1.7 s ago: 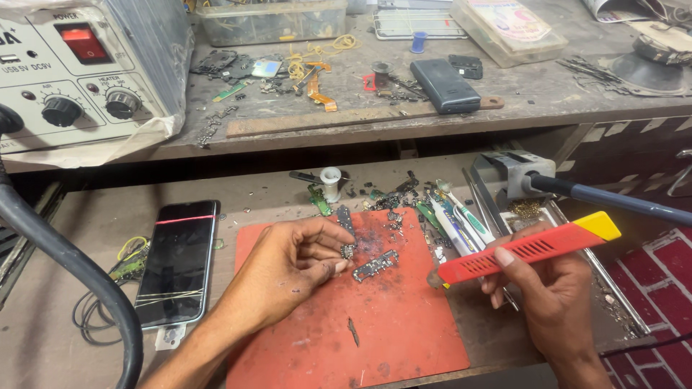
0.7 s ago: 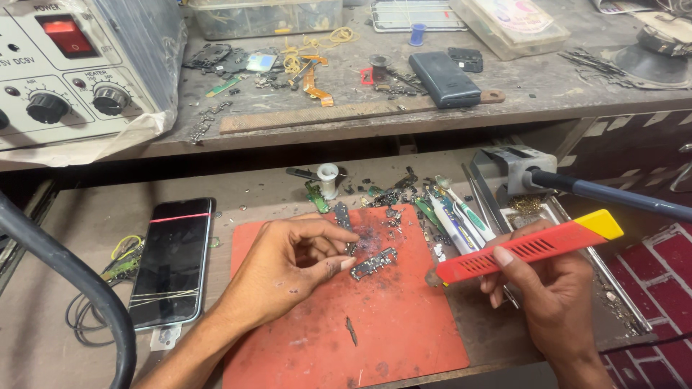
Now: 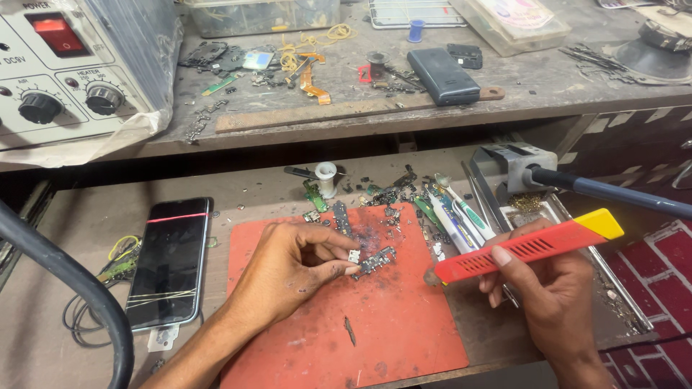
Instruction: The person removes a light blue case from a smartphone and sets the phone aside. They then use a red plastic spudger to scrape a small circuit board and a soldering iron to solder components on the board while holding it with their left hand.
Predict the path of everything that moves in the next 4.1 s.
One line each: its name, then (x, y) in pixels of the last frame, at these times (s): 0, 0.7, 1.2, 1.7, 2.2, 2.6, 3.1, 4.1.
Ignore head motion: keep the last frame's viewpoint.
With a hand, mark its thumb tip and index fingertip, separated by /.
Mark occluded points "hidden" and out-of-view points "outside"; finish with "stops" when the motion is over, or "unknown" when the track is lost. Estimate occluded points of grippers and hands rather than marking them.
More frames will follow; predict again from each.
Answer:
red and yellow utility knife: (526, 249) (544, 257) stops
small green circuit board: (315, 219) (315, 219) (315, 219) (315, 219) (315, 219) (315, 219) (315, 219) (325, 249)
tiny silver charging port connector: (355, 256) (322, 264) (317, 269) (306, 258) (309, 243) (313, 242) (299, 235) hidden
left hand: (350, 265)/(354, 249) (317, 278)/(323, 252) (314, 281)/(321, 259) (306, 269)/(308, 252) (310, 254)/(308, 235) (316, 253)/(309, 233) (298, 247)/(303, 209) (310, 250)/(322, 228)
right hand: (502, 250)/(498, 254) (517, 247)/(523, 255) (517, 246)/(524, 252) (517, 248)/(523, 253) (514, 249)/(523, 254) (513, 250)/(521, 255) stops

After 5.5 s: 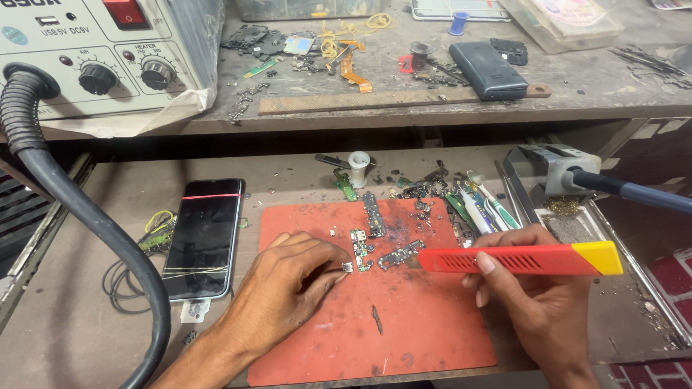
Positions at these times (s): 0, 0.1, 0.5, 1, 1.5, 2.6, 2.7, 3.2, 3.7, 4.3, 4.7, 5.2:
red and yellow utility knife: (516, 259) (512, 259) (474, 256) (460, 255) (457, 254) (447, 255) (447, 256) (469, 248) (454, 252) (448, 253) (446, 254) (484, 246)
left hand: (342, 279)/(338, 262) (342, 278)/(338, 260) (345, 276)/(341, 257) (340, 277)/(353, 257) (342, 277)/(355, 257) (340, 277)/(353, 253) (339, 276)/(353, 252) (343, 269)/(348, 235) (345, 273)/(351, 261) (339, 274)/(349, 263) (336, 270)/(340, 260) (350, 263)/(363, 233)
right hand: (486, 259)/(494, 252) (481, 260)/(487, 251) (447, 266)/(449, 254) (436, 261)/(437, 258) (436, 257)/(435, 259) (427, 259)/(423, 256) (427, 262)/(423, 258) (444, 251)/(446, 246) (433, 258)/(433, 242) (427, 260)/(425, 238) (426, 258)/(424, 244) (475, 244)/(463, 232)

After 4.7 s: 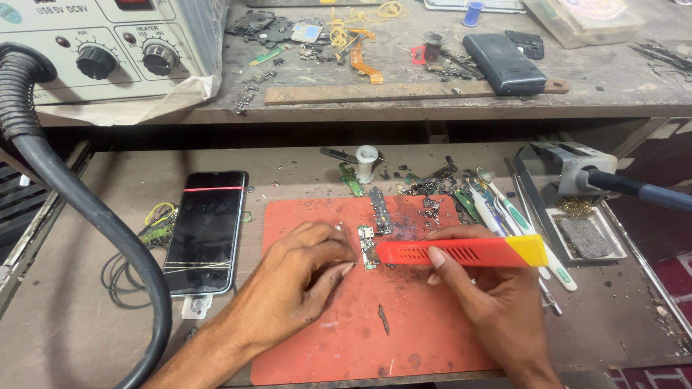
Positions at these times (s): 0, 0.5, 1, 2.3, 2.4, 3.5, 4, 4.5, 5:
red and yellow utility knife: (458, 252) (498, 244) (512, 255) (556, 295) (558, 297) (525, 299) (520, 298) stops
small green circuit board: (369, 246) (374, 252) (386, 245) (407, 227) stops
left hand: (345, 266)/(349, 255) (359, 259)/(373, 228) (375, 248)/(377, 233) (400, 242)/(406, 226) (400, 243)/(406, 226) (405, 250)/(418, 210) (399, 246)/(411, 215) (399, 243)/(408, 220) (397, 243)/(409, 223)
right hand: (438, 256)/(435, 241) (489, 242)/(476, 230) (496, 250)/(500, 229) (480, 249)/(479, 226) (477, 251)/(477, 230) (463, 262)/(470, 239) (456, 262)/(468, 242) stops

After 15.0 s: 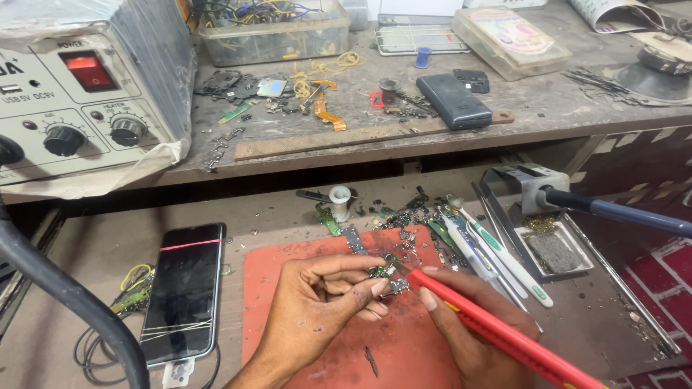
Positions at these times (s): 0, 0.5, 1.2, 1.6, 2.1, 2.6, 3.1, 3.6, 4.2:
red and yellow utility knife: (500, 330) (498, 328) (528, 326) (556, 293) (523, 270) (478, 277) (478, 282) (470, 275) (470, 275)
small green circuit board: (383, 269) (382, 269) (384, 266) (375, 260) (376, 260) (376, 262) (374, 261) (375, 260) (371, 256)
blue-handled soldering iron: (605, 211) (605, 211) (605, 211) (605, 211) (605, 211) (605, 211) (605, 211) (605, 211) (631, 206)
left hand: (375, 283)/(383, 262) (373, 285)/(381, 261) (375, 282)/(382, 260) (373, 279)/(376, 250) (372, 280)/(378, 251) (373, 282)/(378, 250) (372, 281)/(377, 249) (371, 279)/(378, 248) (370, 280)/(373, 244)
right hand: (430, 301)/(433, 276) (429, 300)/(433, 275) (453, 281)/(456, 266) (501, 262)/(496, 241) (484, 293)/(485, 244) (496, 303)/(449, 241) (496, 286)/(465, 253) (599, 227)/(626, 215) (604, 198)/(608, 200)

